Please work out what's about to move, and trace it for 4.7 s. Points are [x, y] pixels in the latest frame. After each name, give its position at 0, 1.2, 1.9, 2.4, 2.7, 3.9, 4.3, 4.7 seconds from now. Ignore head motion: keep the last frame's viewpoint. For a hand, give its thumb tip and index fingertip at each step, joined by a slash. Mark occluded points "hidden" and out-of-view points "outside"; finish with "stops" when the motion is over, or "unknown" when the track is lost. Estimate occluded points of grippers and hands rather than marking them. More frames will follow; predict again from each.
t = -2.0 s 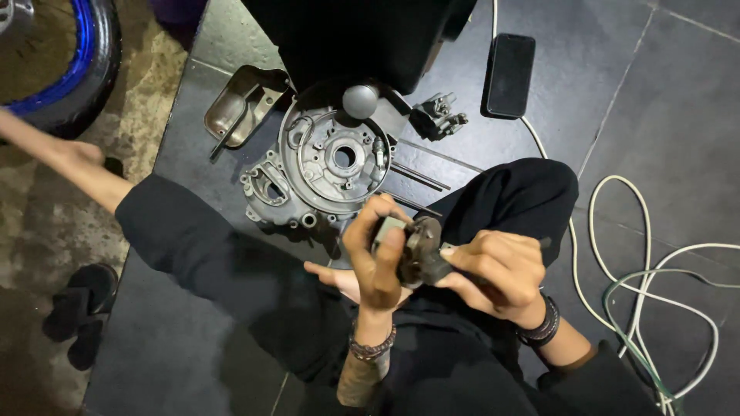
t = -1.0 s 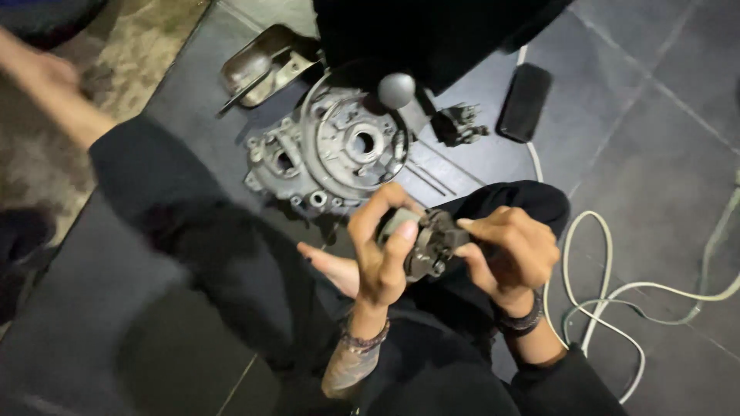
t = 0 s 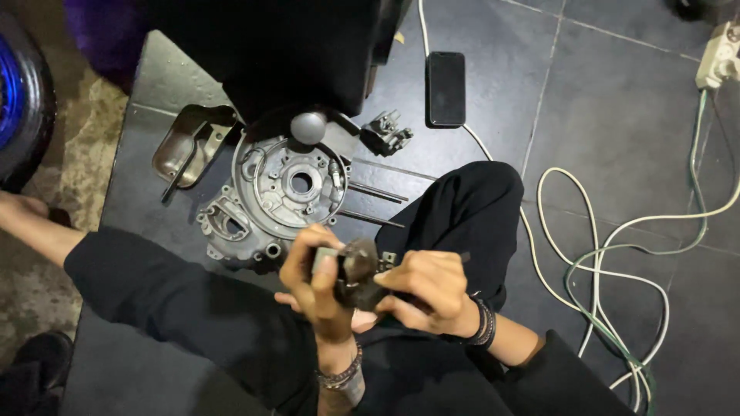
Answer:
metal engine part with round gear: [353, 273] [328, 279] [332, 269] [340, 271] [318, 274] [291, 281] [277, 295] [252, 318]
small dark cleaning brush: [391, 291] [377, 275] [379, 271] [384, 217] [427, 112] [341, 280] [312, 275] [303, 294]
left hand: [325, 259]/[342, 252] [301, 272]/[319, 264] [306, 261]/[323, 255] [306, 256]/[322, 253] [268, 267]/[296, 261] [270, 274]/[284, 265] [251, 293]/[271, 275] [220, 320]/[249, 294]
right hand: [380, 298]/[379, 284] [349, 286]/[361, 262] [354, 284]/[363, 262] [364, 220]/[378, 208] [434, 100]/[436, 102] [333, 284]/[330, 274] [299, 285]/[302, 263] [292, 314]/[296, 285]

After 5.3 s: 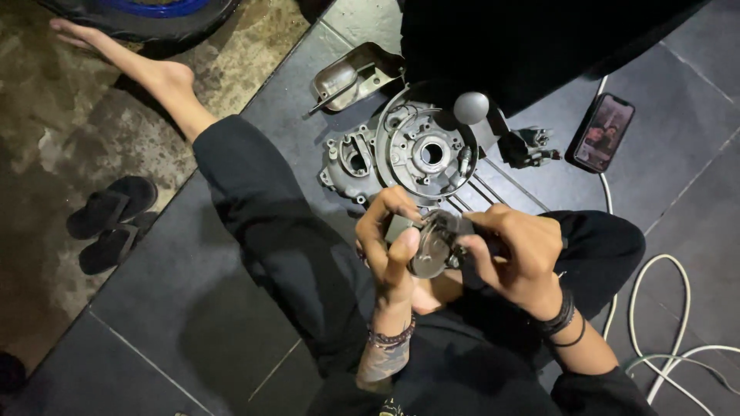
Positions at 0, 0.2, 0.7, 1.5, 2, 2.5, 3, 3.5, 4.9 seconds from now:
metal engine part with round gear: [429, 244] [432, 240] [449, 238] [478, 235] [510, 247] [506, 235] [508, 240] [494, 239] [497, 227]
small dark cleaning brush: [475, 235] [461, 265] [527, 224] [580, 278] [626, 302] [624, 254] [537, 270] [525, 276] [535, 264]
left hand: [413, 234]/[415, 223] [404, 229]/[410, 220] [408, 210]/[423, 205] [466, 236]/[451, 198] [523, 302]/[499, 170] [535, 279]/[498, 195] [521, 275]/[500, 216] [510, 297]/[478, 212] [455, 289]/[464, 197]
right hand: [462, 238]/[465, 219] [449, 274]/[449, 257] [505, 227]/[462, 214] [483, 273]/[503, 229] [524, 282]/[564, 245] [680, 292]/[619, 207] [526, 273]/[536, 261] [512, 276]/[523, 263] [537, 267]/[545, 250]

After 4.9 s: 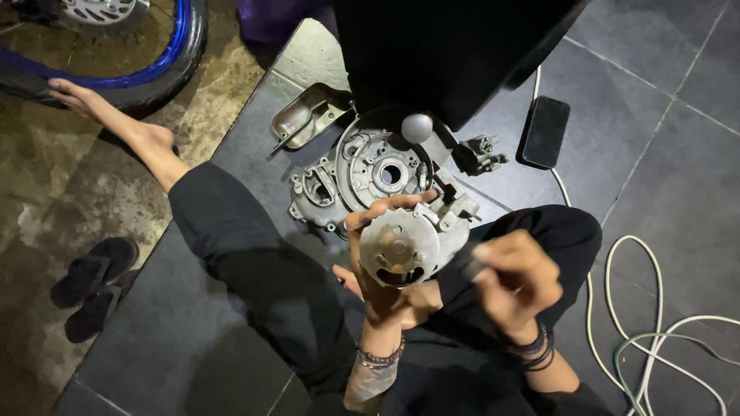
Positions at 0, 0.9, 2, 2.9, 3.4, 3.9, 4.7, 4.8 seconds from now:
metal engine part with round gear: [413, 240] [406, 246] [387, 245] [362, 241] [360, 244] [361, 241] [373, 262] [374, 263]
small dark cleaning brush: [478, 267] [459, 268] [460, 246] [430, 240] [427, 246] [428, 253] [427, 271] [432, 260]
left hand: [379, 303]/[385, 218] [411, 311]/[370, 227] [379, 301]/[353, 225] [363, 285]/[330, 229] [372, 292]/[326, 230] [368, 286]/[329, 223] [385, 302]/[354, 245] [385, 294]/[355, 244]
right hand: [479, 270]/[485, 253] [460, 280]/[463, 260] [463, 256]/[465, 240] [421, 252]/[435, 248] [421, 255]/[431, 255] [425, 265]/[432, 258] [426, 279]/[431, 275] [432, 267]/[438, 262]

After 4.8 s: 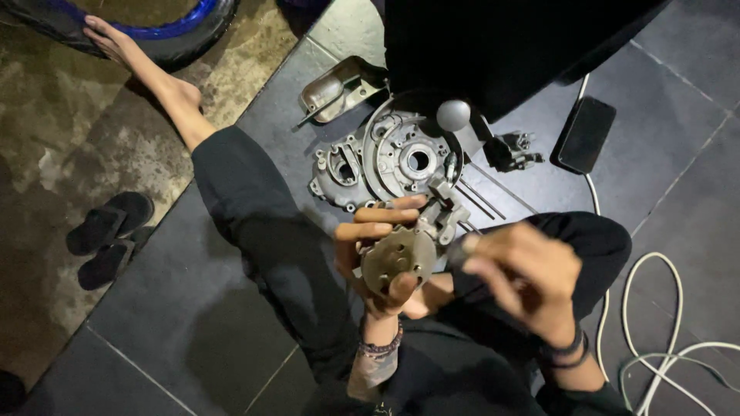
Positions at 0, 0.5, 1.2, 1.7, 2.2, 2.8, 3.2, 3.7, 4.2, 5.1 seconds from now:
metal engine part with round gear: [409, 252] [416, 250] [423, 248] [416, 251] [415, 251] [416, 250] [420, 246] [421, 246] [427, 246] [425, 250]
small dark cleaning brush: [465, 255] [462, 271] [491, 239] [466, 266] [470, 267] [471, 267] [475, 259] [468, 265] [486, 246] [485, 245]
left hand: [419, 286]/[390, 230] [420, 275]/[397, 230] [427, 275]/[401, 230] [417, 270]/[395, 231] [408, 273]/[393, 235] [415, 268]/[398, 230] [416, 266]/[398, 230] [419, 263]/[400, 227] [429, 265]/[408, 229] [427, 271]/[404, 235]
right hand: [464, 263]/[471, 259] [460, 276]/[461, 267] [482, 243]/[486, 232] [463, 272]/[465, 264] [462, 274]/[464, 261] [464, 274]/[466, 261] [466, 265]/[469, 255] [463, 270]/[463, 261] [479, 251]/[480, 235] [475, 250]/[477, 235]

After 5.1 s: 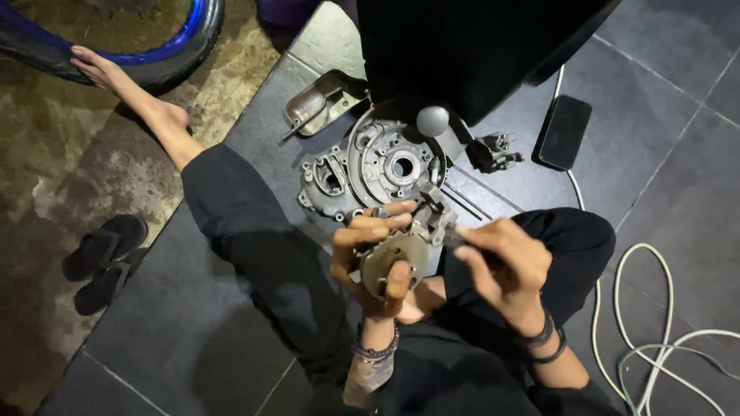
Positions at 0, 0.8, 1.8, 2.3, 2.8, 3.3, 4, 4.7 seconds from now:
metal engine part with round gear: [404, 251] [403, 247] [403, 251] [407, 245] [406, 244] [397, 234] [402, 234] [403, 238]
small dark cleaning brush: [465, 243] [460, 242] [466, 243] [447, 273] [466, 239] [446, 254] [442, 260] [450, 258]
left hand: [406, 271]/[383, 237] [403, 267]/[379, 233] [404, 267]/[384, 235] [404, 256]/[386, 231] [406, 259]/[387, 226] [398, 251]/[378, 220] [399, 251]/[380, 219] [403, 252]/[385, 222]
right hand: [455, 248]/[457, 234] [451, 248]/[453, 233] [461, 248]/[459, 233] [446, 279]/[444, 262] [458, 243]/[460, 231] [440, 258]/[438, 245] [444, 257]/[443, 247] [447, 265]/[443, 250]

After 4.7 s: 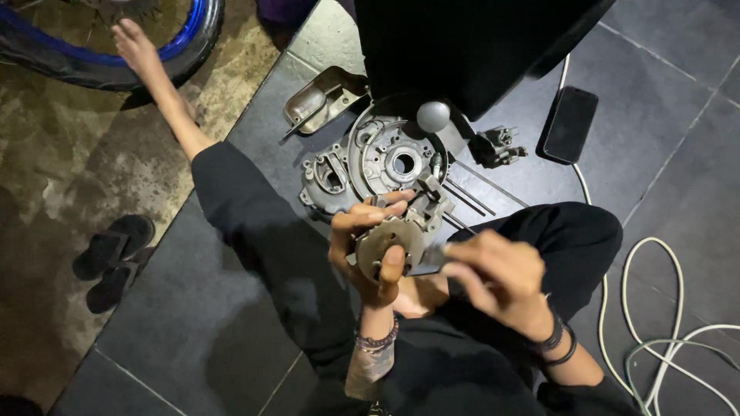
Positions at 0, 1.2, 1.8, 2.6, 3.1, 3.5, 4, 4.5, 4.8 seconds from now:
metal engine part with round gear: [400, 239] [402, 244] [414, 241] [421, 246] stops
small dark cleaning brush: [449, 259] [450, 261] [479, 230] [453, 256] [450, 259] [447, 253] [457, 237] [445, 247] [443, 261]
left hand: [400, 255]/[382, 223] [401, 263]/[383, 230] [410, 261]/[392, 225] [457, 305]/[422, 211] [450, 297]/[428, 213] [368, 292]/[430, 221] [365, 286]/[427, 221] [361, 271]/[424, 213] [367, 260]/[431, 216]
right hand: [446, 265]/[442, 251] [447, 269]/[445, 253] [472, 233]/[474, 220] [445, 261]/[445, 249] [443, 265]/[441, 251] [440, 262]/[439, 249] [452, 244]/[452, 230] [431, 252]/[435, 242] [432, 265]/[433, 253]

